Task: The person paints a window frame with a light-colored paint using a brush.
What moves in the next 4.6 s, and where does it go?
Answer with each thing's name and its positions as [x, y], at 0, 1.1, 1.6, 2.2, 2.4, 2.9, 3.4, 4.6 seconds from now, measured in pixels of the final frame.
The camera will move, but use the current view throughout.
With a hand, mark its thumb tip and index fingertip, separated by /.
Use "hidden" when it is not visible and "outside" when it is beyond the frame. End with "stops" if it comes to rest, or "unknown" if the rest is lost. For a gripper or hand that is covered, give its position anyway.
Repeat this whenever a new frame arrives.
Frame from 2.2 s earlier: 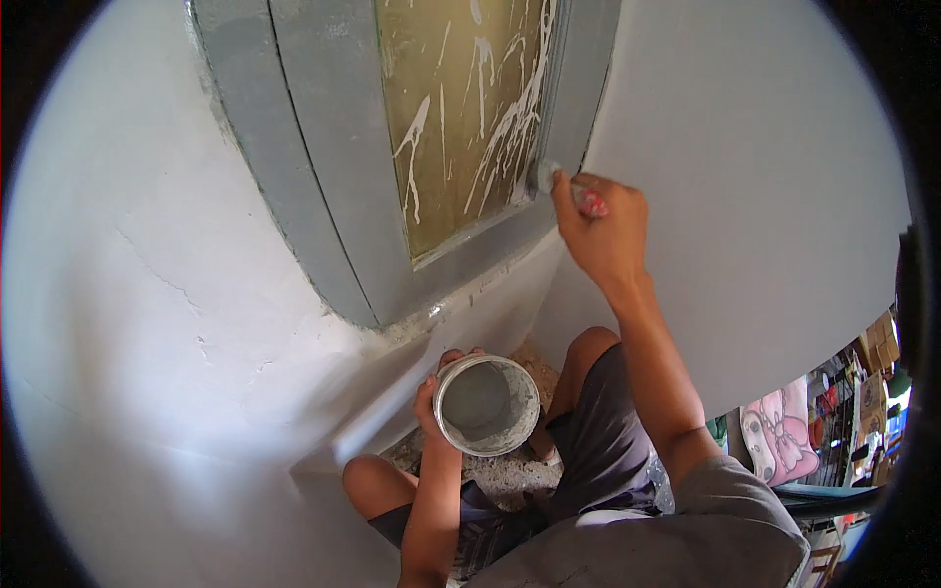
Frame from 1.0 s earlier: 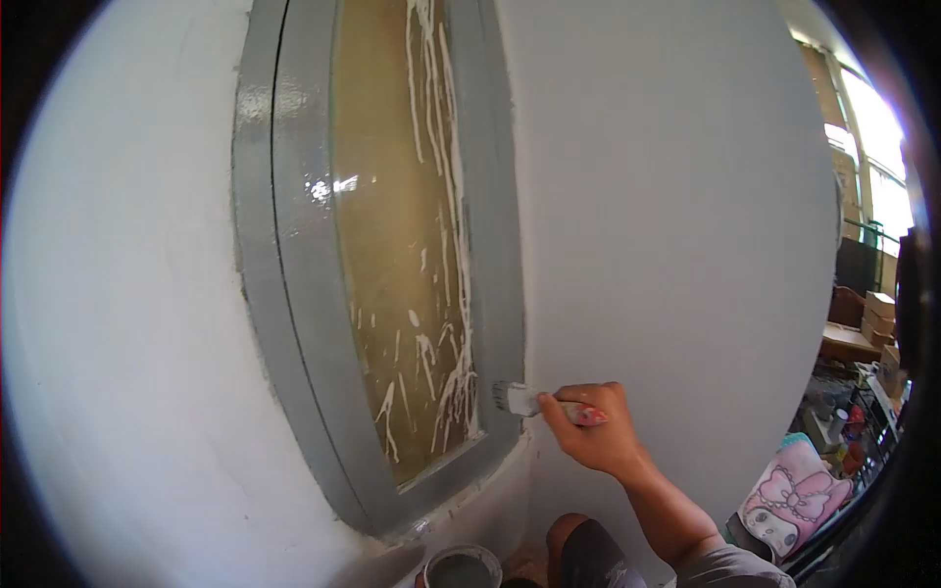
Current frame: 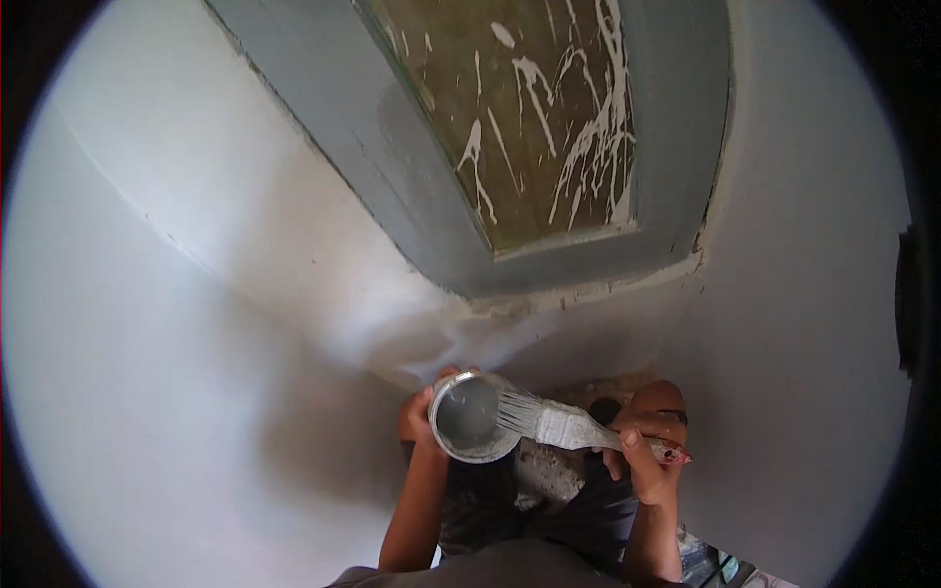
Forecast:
paintbrush with red-tipped handle: [591, 432] [512, 460] [516, 453] [513, 449] [511, 448] [513, 433] [526, 172] [469, 7]
clear plastic jar of gray paint: [472, 415] [467, 421] [472, 419] [468, 418] [466, 417] [448, 391] [395, 387] [378, 403]
left hand: [420, 392]/[454, 372] [408, 397]/[431, 367] [415, 397]/[435, 366] [413, 399]/[432, 363] [409, 396]/[429, 362] [400, 385]/[433, 367] [357, 393]/[392, 370] [340, 411]/[370, 384]
right hand: [621, 431]/[608, 446] [505, 456]/[526, 466] [509, 448]/[533, 460] [505, 445]/[526, 454] [505, 446]/[526, 455] [511, 434]/[523, 435] [559, 183]/[540, 204] outside/[479, 22]

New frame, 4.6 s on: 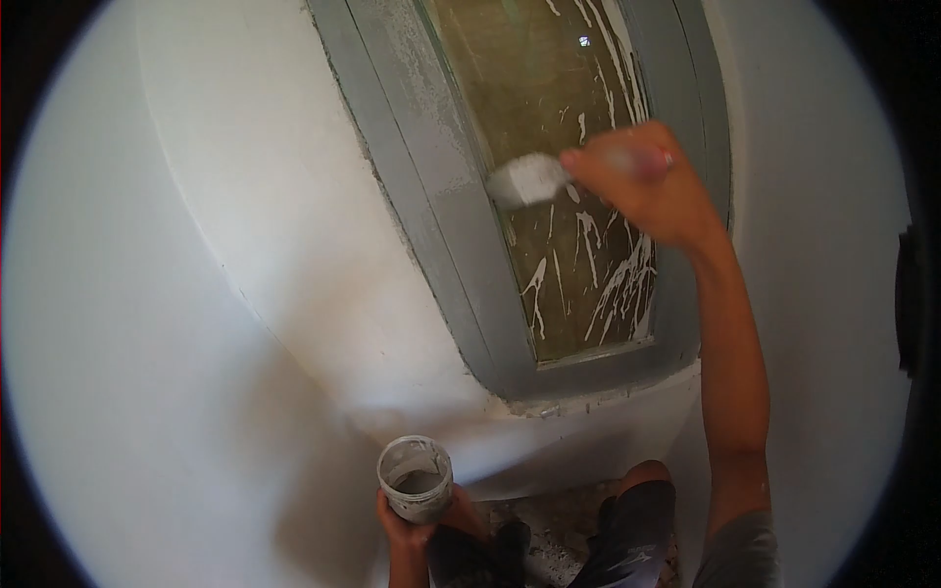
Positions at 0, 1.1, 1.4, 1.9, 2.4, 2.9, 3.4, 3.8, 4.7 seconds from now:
paintbrush with red-tipped handle: [573, 171] [538, 72] [511, 27] outside [561, 226] [568, 147] [568, 302] [563, 237] [576, 301]
clear plastic jar of gray paint: [416, 479] [401, 482] stops
right hand: [565, 162]/[576, 181] [525, 63]/[545, 85] [489, 8]/[528, 37] outside [561, 230]/[564, 235] [550, 142]/[568, 168] [567, 308]/[570, 307] [558, 235]/[585, 254] [568, 295]/[596, 311]

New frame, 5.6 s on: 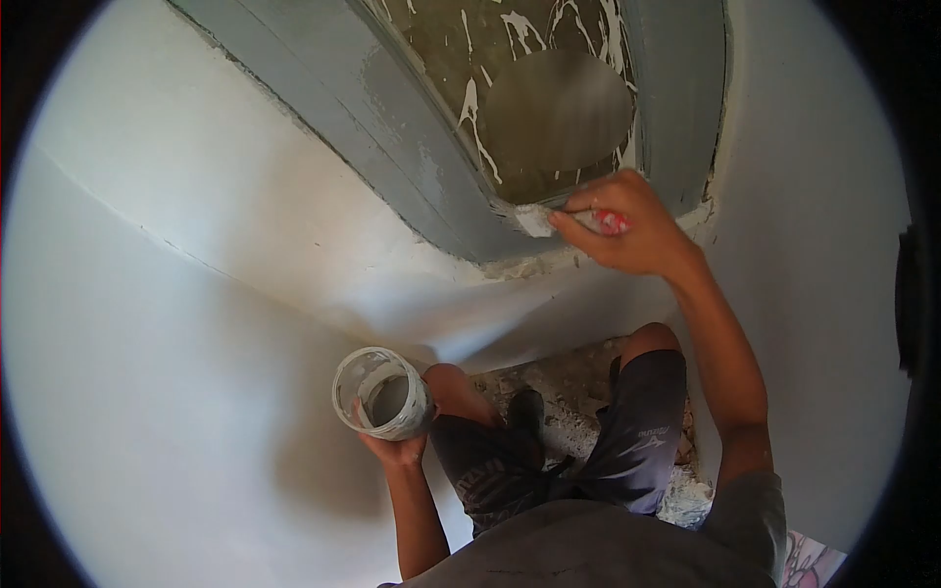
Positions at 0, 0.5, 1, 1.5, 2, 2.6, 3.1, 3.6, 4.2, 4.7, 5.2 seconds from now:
paintbrush with red-tipped handle: [565, 220] [522, 153] [551, 221] [569, 238] [559, 129] [648, 368] [667, 400] [630, 119] hidden hidden hidden
clear plastic jar of gray paint: [384, 394] [375, 403] [371, 403] [371, 407] [363, 415] [412, 407] [438, 419] [436, 322] hidden hidden hidden
left hand: [351, 400]/[385, 369] [344, 407]/[373, 375] [340, 408]/[371, 373] [339, 415]/[373, 377] [333, 422]/[361, 385] [371, 409]/[419, 398] [392, 418]/[444, 392] [389, 310]/[442, 283] unknown
right hand: [559, 221]/[574, 227] [507, 153]/[532, 158] [542, 228]/[546, 223] [565, 236]/[576, 241] [550, 125]/[554, 133] [673, 365]/[650, 387] [721, 415]/[672, 404] [699, 116]/[645, 139] unknown

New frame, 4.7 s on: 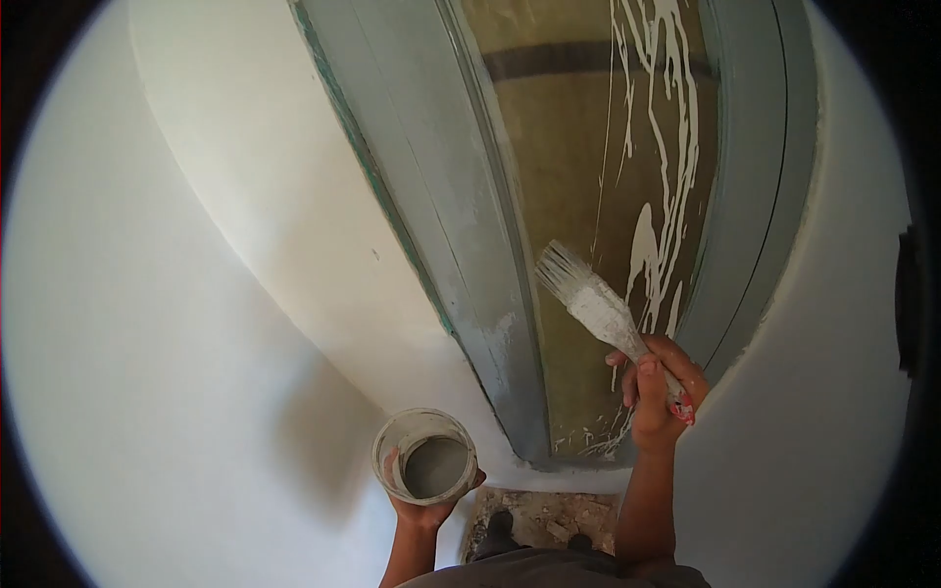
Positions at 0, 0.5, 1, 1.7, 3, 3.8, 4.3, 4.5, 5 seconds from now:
paintbrush with red-tipped handle: [625, 335] [631, 319] hidden hidden outside hidden outside outside [669, 449]
clear plastic jar of gray paint: [426, 459] [403, 433] [408, 426] [392, 442] [374, 463] [379, 444] [392, 430] [406, 424] [470, 452]
left hand: [383, 450]/[429, 432] [362, 430]/[409, 410] [362, 417]/[410, 399] [348, 435]/[399, 413] [321, 457]/[376, 428] [332, 436]/[381, 409] [342, 428]/[389, 401] [355, 419]/[402, 393] [439, 425]/[494, 414]
right hand: [640, 357]/[627, 338] [660, 355]/[637, 318] unknown

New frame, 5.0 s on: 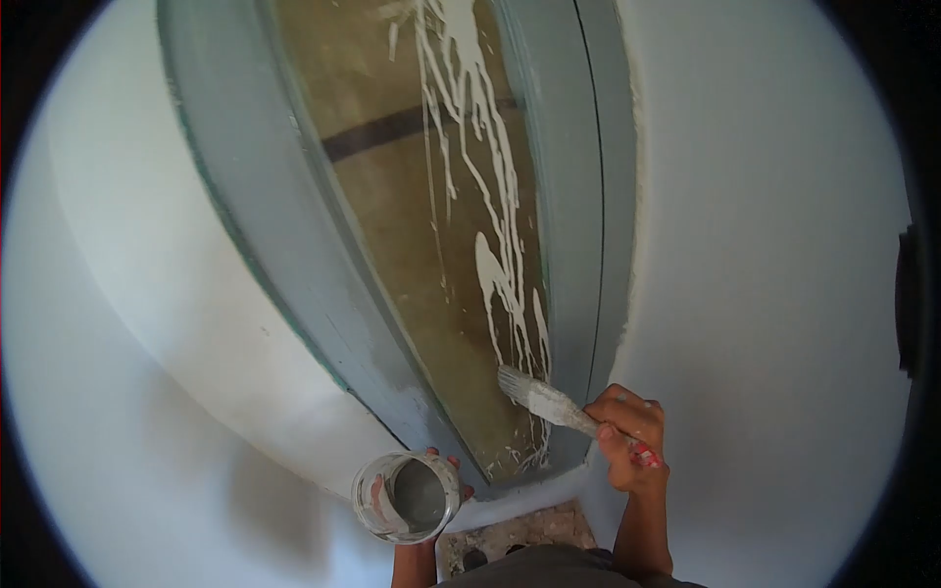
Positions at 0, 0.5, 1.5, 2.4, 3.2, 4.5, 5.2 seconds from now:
paintbrush with red-tipped handle: [579, 419] [598, 467] [492, 460] [395, 470] [462, 463] outside hidden
clear plastic jar of gray paint: [407, 495] [418, 486] [397, 536] [349, 533] [386, 540] outside hidden
left hand: [369, 480]/[414, 453] [389, 458]/[421, 444] [353, 526]/[372, 508] [327, 518]/[346, 501] [347, 560]/[356, 541] outside unknown
right hand: [598, 421]/[591, 417] [614, 463]/[626, 465] [494, 450]/[495, 458] [391, 470]/[388, 467] [454, 455]/[458, 457] outside unknown

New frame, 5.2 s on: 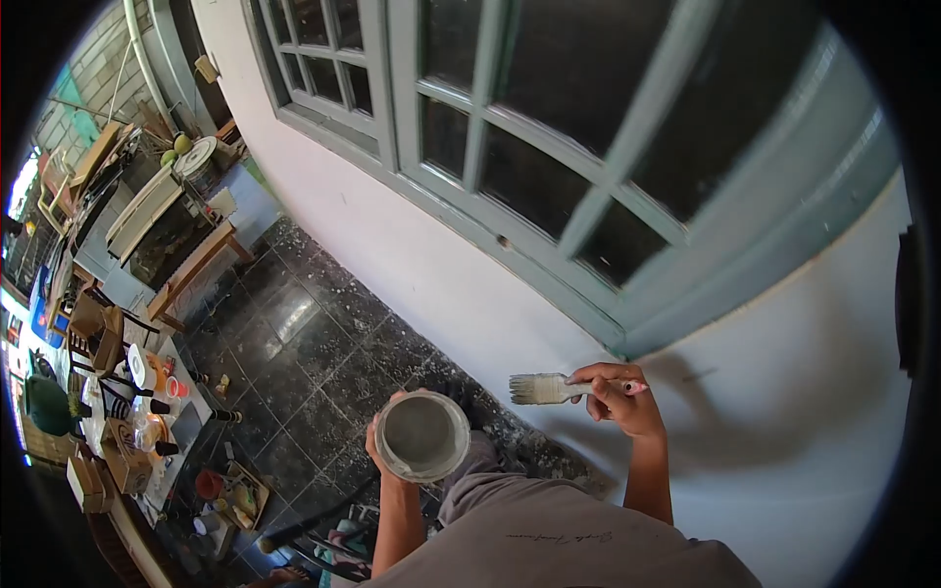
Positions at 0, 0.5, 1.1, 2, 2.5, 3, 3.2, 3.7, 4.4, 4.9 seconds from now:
paintbrush with red-tipped handle: [576, 388] [429, 322] [449, 270] [336, 146] [296, 151] [282, 142] [282, 140] [266, 118] [201, 101] [200, 96]
clear plastic jar of gray paint: [422, 435] [327, 436] [317, 374] [256, 214] [251, 193] [249, 184] [266, 188] [245, 157] [229, 115] [228, 109]
left hand: [375, 417]/[407, 396] [289, 432]/[306, 404] [283, 380]/[315, 348] [233, 211]/[273, 192] [234, 179]/[261, 175] [235, 175]/[256, 175] [247, 181]/[262, 177] [231, 149]/[247, 145] [225, 101]/[243, 100] [225, 94]/[244, 90]
right hand: [592, 380]/[574, 384] [426, 310]/[425, 320] [465, 235]/[452, 259] [350, 129]/[343, 141] [310, 142]/[305, 144] [291, 129]/[295, 134] [290, 131]/[291, 138] [261, 115]/[274, 116] [198, 101]/[203, 100] [202, 96]/[202, 92]

